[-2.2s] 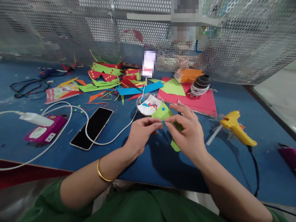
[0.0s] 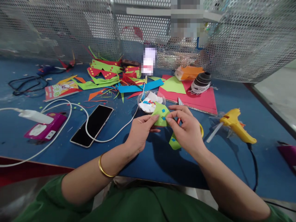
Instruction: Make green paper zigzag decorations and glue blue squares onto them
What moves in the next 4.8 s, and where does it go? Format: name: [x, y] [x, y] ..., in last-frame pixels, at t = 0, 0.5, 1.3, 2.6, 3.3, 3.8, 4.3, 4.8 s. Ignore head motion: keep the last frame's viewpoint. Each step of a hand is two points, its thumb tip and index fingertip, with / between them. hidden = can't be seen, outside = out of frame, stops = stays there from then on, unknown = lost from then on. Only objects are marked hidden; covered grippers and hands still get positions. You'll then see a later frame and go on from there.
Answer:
green paper zigzag decoration: [167, 114] [168, 113] [168, 114] [168, 122] [172, 119] [172, 120] [172, 120] [166, 110]
small blue paper square: [164, 118] [164, 117] [164, 118] hidden [164, 117] [164, 117] [164, 117] [158, 112]
left hand: [162, 114]/[163, 118] [165, 115]/[165, 118] [166, 119]/[165, 117] [167, 120]/[164, 121] [164, 119]/[165, 120] [164, 119]/[165, 119] [164, 118]/[164, 119] [159, 114]/[161, 115]
right hand: [169, 117]/[167, 120] [169, 117]/[167, 119] [168, 118]/[167, 121] [170, 119]/[170, 114] [168, 117]/[168, 117] [167, 117]/[166, 118] [169, 117]/[167, 116] [165, 131]/[159, 115]

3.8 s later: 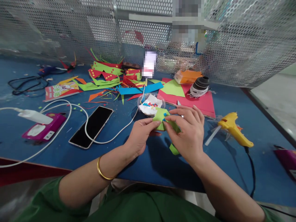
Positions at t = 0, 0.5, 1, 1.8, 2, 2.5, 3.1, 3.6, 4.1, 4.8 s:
green paper zigzag decoration: [172, 123] [172, 122] [166, 113] [166, 112] [166, 112] [169, 117] [166, 122] [173, 118] [173, 118] [173, 114]
yellow hot glue gun: [232, 127] [232, 127] [232, 127] [232, 127] [232, 127] [232, 127] [232, 127] [232, 127] [231, 125] [278, 123]
small blue paper square: [164, 120] [164, 119] [158, 114] [159, 114] [159, 114] [160, 114] [160, 119] [165, 116] [159, 110] [156, 108]
left hand: [164, 121]/[164, 121] [164, 120]/[164, 121] [159, 116]/[161, 117] [160, 116]/[162, 117] [159, 116]/[162, 116] [161, 116]/[161, 117] [164, 118]/[160, 124] [166, 120]/[164, 125] [161, 116]/[161, 117] [159, 115]/[158, 117]
right hand: [167, 120]/[166, 120] [169, 119]/[167, 118] [164, 133]/[159, 117] [166, 129]/[162, 115] [163, 131]/[159, 117] [176, 116]/[175, 109] [170, 120]/[171, 122] [175, 116]/[174, 111] [230, 128]/[239, 131] [249, 125]/[261, 129]

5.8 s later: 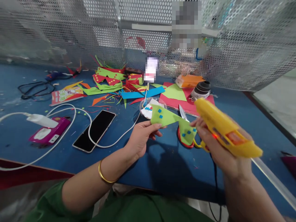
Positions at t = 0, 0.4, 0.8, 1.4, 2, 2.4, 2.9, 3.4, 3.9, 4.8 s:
green paper zigzag decoration: [175, 119] [172, 112] stops
yellow hot glue gun: [225, 131] [185, 143] [181, 143] stops
small blue paper square: [161, 117] [156, 112] stops
left hand: [164, 124]/[164, 127] [161, 120]/[161, 120] stops
right hand: [191, 128]/[194, 126] [171, 142]/[180, 144] [168, 141]/[179, 144] [168, 141]/[180, 145] [169, 141]/[180, 145] [170, 142]/[180, 146] stops

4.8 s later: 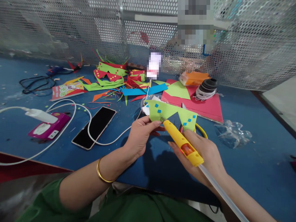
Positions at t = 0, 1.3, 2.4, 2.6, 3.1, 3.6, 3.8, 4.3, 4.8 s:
green paper zigzag decoration: [174, 111] [174, 110] [173, 106] [168, 100] [138, 80] [132, 77] [134, 79] [136, 80] [131, 79]
yellow hot glue gun: [184, 144] [186, 146] [246, 125] [238, 125] stops
small blue paper square: [159, 111] [159, 111] [156, 106] [151, 101] [122, 87] [115, 87] [118, 88] [120, 88] [116, 87]
left hand: [165, 121]/[164, 119] [165, 121]/[164, 120] [163, 116]/[161, 113] [157, 111]/[155, 108] [130, 96]/[129, 94] [125, 93]/[124, 93] [127, 95]/[126, 95] [130, 96]/[128, 97] [127, 95]/[125, 93]
right hand: [171, 142]/[184, 148] [172, 144]/[185, 149] [241, 132]/[244, 129] [237, 131]/[238, 131] [196, 104]/[191, 105] [150, 105]/[150, 108] [150, 105]/[149, 107] [151, 104]/[151, 108] [157, 101]/[159, 104]

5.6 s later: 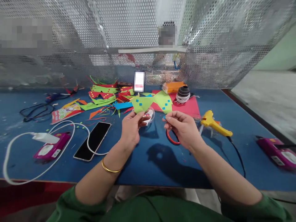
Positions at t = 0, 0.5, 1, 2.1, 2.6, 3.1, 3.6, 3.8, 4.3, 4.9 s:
green paper zigzag decoration: [152, 100] [151, 103] [161, 115] [155, 111] [157, 113] stops
small blue paper square: [141, 104] [140, 107] [153, 114] [148, 113] [152, 115] stops
small blue paper square: [165, 118] [163, 119] hidden [156, 121] stops
left hand: [147, 111]/[146, 109] [146, 113]/[145, 112] [155, 121]/[157, 121] [154, 119]/[154, 121] [156, 123]/[158, 123] [156, 123]/[158, 124] [157, 123]/[158, 123] [156, 122]/[157, 123] stops
right hand: [165, 117]/[167, 118] [164, 121]/[164, 120] [163, 114]/[164, 115] [158, 121]/[158, 122] [160, 120]/[159, 122] [158, 121]/[158, 122] stops

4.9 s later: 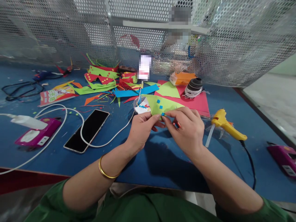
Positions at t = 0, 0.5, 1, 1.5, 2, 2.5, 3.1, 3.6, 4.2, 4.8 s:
green paper zigzag decoration: [168, 104] [168, 105] [168, 104] [169, 104] [170, 107] [173, 112] stops
right hand: [166, 116]/[166, 116] [167, 116]/[166, 116] [166, 115]/[166, 116] [167, 115]/[168, 116] [177, 108]/[176, 106] [176, 111]/[174, 105] stops

